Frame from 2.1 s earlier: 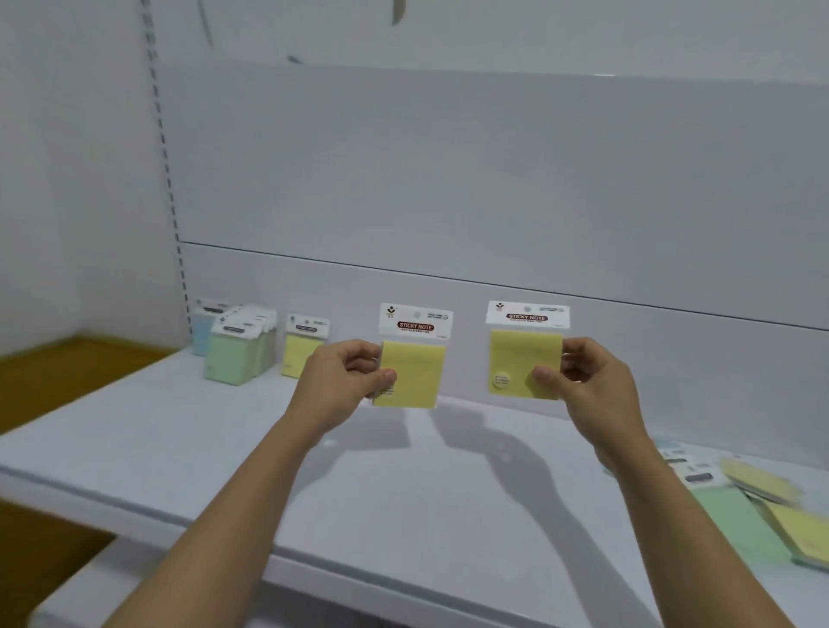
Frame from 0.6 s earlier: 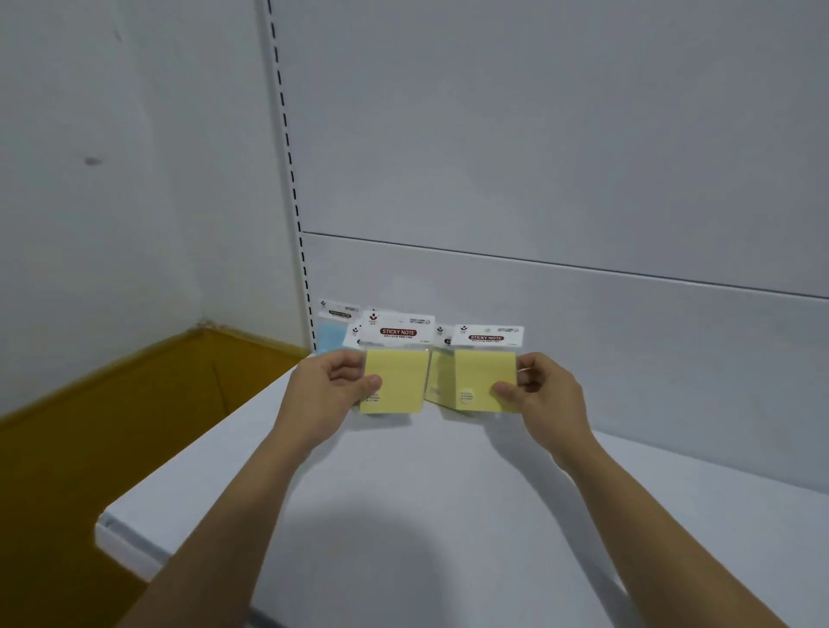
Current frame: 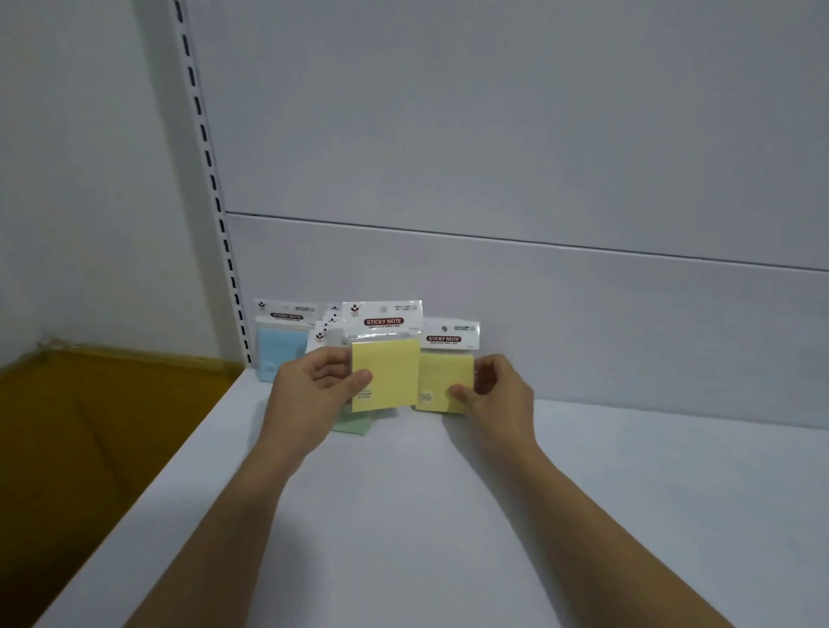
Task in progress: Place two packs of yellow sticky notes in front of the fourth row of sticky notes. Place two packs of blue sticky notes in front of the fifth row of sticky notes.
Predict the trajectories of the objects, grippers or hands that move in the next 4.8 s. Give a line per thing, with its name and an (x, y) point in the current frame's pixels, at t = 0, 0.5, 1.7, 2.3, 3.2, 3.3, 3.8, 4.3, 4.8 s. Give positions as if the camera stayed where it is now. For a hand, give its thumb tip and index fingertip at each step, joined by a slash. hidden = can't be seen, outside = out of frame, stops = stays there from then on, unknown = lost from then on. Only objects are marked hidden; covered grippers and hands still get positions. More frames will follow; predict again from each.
yellow sticky note pack: (385, 359) (373, 359) (437, 396) (443, 382) stops
yellow sticky note pack: (447, 369) (442, 368) (440, 340) hidden hidden hidden hidden hidden hidden
left hand: (367, 377)/(361, 357) (357, 379)/(348, 358) (358, 404)/(341, 368) (348, 416)/(311, 365) (419, 422)/(396, 375) (452, 433)/(428, 377) outside/(806, 448) outside outside
right hand: (452, 392)/(466, 376) (446, 390)/(470, 376) (447, 409)/(455, 395) (450, 388)/(478, 357) (499, 423)/(533, 362) (527, 433)/(563, 367) outside outside outside

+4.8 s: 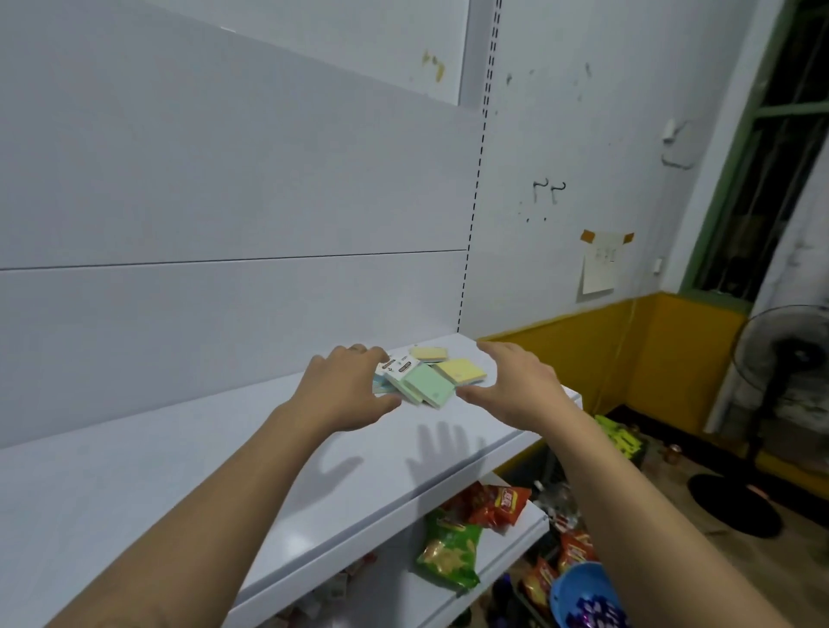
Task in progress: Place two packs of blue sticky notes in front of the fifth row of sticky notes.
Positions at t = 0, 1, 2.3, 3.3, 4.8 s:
blue sticky note pack: hidden (364, 371) (350, 338) (139, 361) hidden
blue sticky note pack: hidden (382, 352) (380, 327) (231, 326) outside
left hand: (400, 389)/(390, 351) (358, 357)/(345, 349) (337, 341)/(332, 334) (103, 372)/(83, 360) unknown
right hand: (455, 382)/(477, 336) (388, 344)/(394, 331) (388, 326)/(397, 326) (246, 324)/(240, 312) outside

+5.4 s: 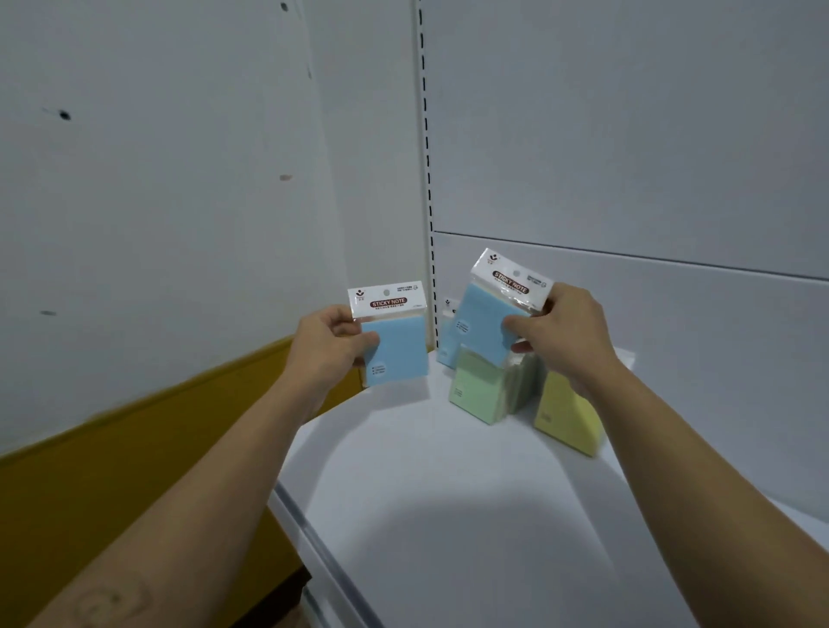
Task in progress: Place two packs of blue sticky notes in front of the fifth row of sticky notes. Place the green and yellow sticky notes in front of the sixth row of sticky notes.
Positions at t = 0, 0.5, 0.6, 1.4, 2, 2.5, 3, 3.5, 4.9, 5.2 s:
blue sticky note pack: (391, 335) (378, 321) (373, 317) (359, 329) (368, 331) (392, 333) (425, 336) (437, 338) (443, 340) (443, 340)
blue sticky note pack: (496, 308) (465, 287) (454, 286) (428, 337) (440, 338) (447, 340) (447, 340) hidden hidden hidden
left hand: (376, 336)/(369, 320) (370, 324)/(362, 316) (368, 321)/(360, 312) (364, 332)/(361, 323) (372, 335)/(371, 324) (395, 338)/(393, 328) (425, 335)/(425, 326) (436, 337)/(433, 321) (414, 375)/(424, 339) (495, 440)/(517, 376)
right hand: (509, 326)/(514, 306) (477, 298)/(483, 282) (469, 296)/(473, 283) (435, 325)/(453, 326) (450, 326)/(469, 313) (458, 323)/(476, 294) (381, 400)/(412, 391) (351, 411)/(394, 383) (416, 404)/(467, 355) (566, 467)/(667, 404)

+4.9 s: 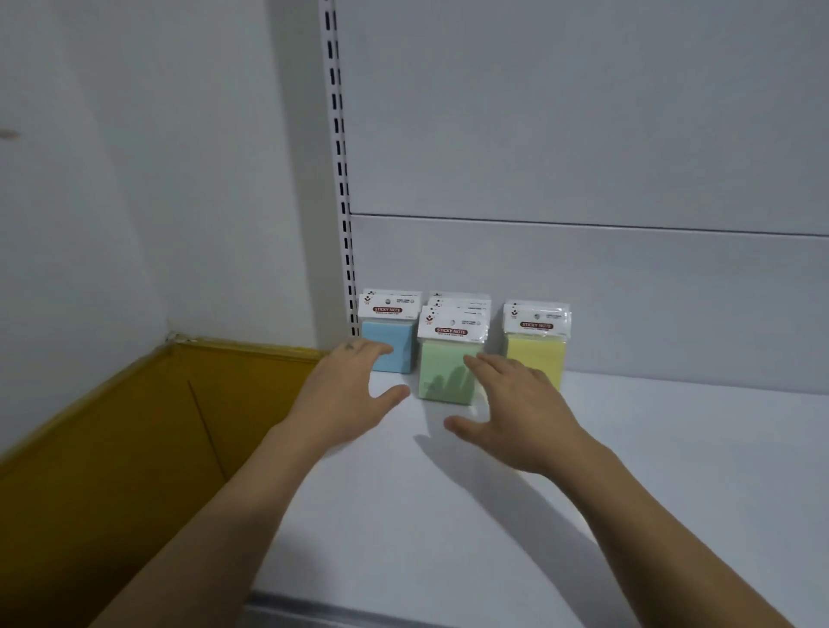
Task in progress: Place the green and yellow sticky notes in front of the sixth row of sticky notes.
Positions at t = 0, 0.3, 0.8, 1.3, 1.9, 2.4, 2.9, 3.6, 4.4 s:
left hand: (408, 382)/(393, 340) (575, 412)/(551, 347) outside outside outside outside outside outside outside
right hand: (444, 412)/(464, 343) (646, 408)/(678, 334) outside unknown

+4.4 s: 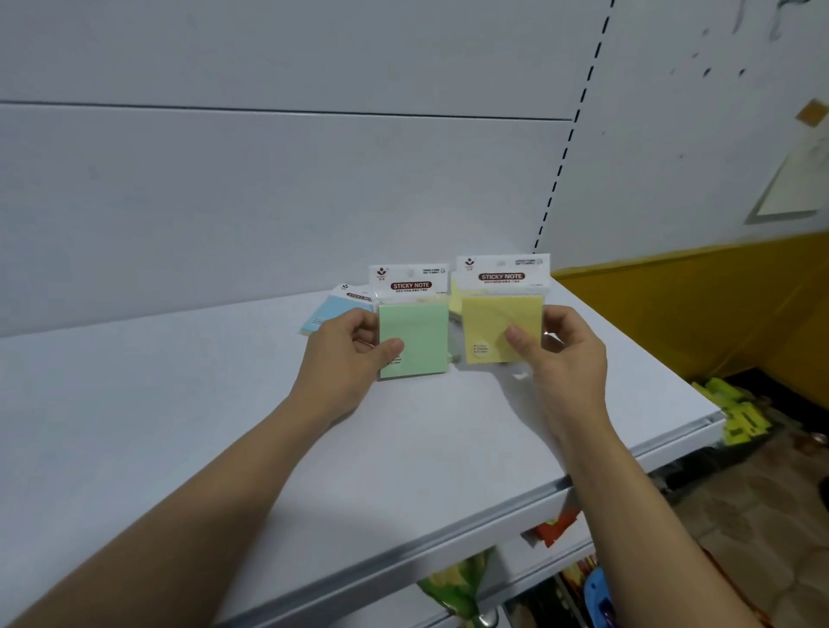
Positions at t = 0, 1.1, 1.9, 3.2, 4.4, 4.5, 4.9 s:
green sticky note pack: (412, 324) (412, 212) (46, 170) outside outside outside outside
yellow sticky note pack: (503, 312) (535, 218) (247, 160) outside outside outside outside
left hand: (397, 342)/(388, 331) (390, 245)/(384, 225) (28, 226)/(3, 199) unknown
right hand: (505, 332)/(517, 320) (538, 244)/(550, 232) (271, 198)/(273, 172) outside outside outside outside

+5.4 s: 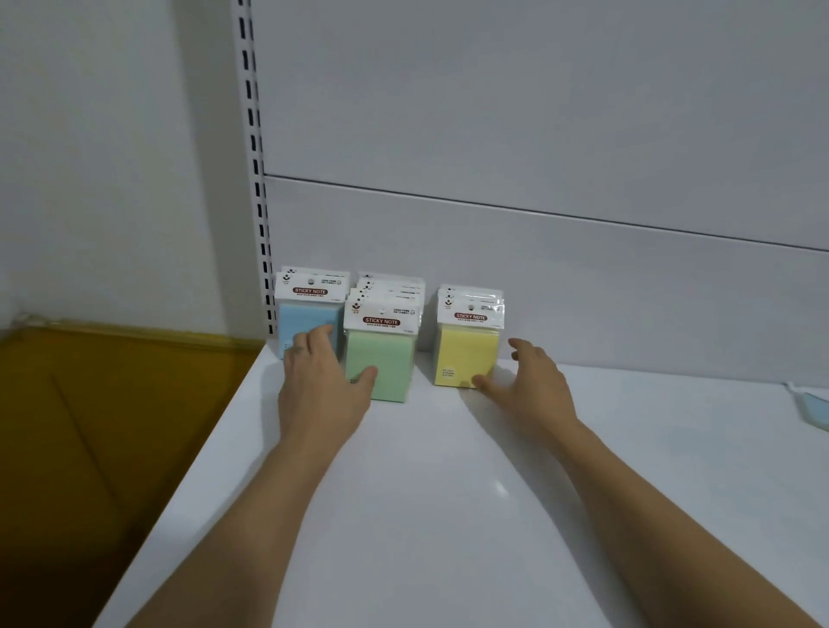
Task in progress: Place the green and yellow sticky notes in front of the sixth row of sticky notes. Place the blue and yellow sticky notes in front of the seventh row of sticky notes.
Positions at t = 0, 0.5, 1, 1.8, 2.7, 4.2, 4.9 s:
blue sticky note pack: (813, 407) (813, 407) (813, 407) (813, 407) (813, 407) (806, 415) (788, 418)
left hand: (371, 363)/(327, 326) (557, 354)/(534, 299) (796, 403)/(757, 330) outside outside outside outside/(798, 396)
right hand: (474, 375)/(510, 339) (637, 359)/(674, 298) outside outside outside outside outside

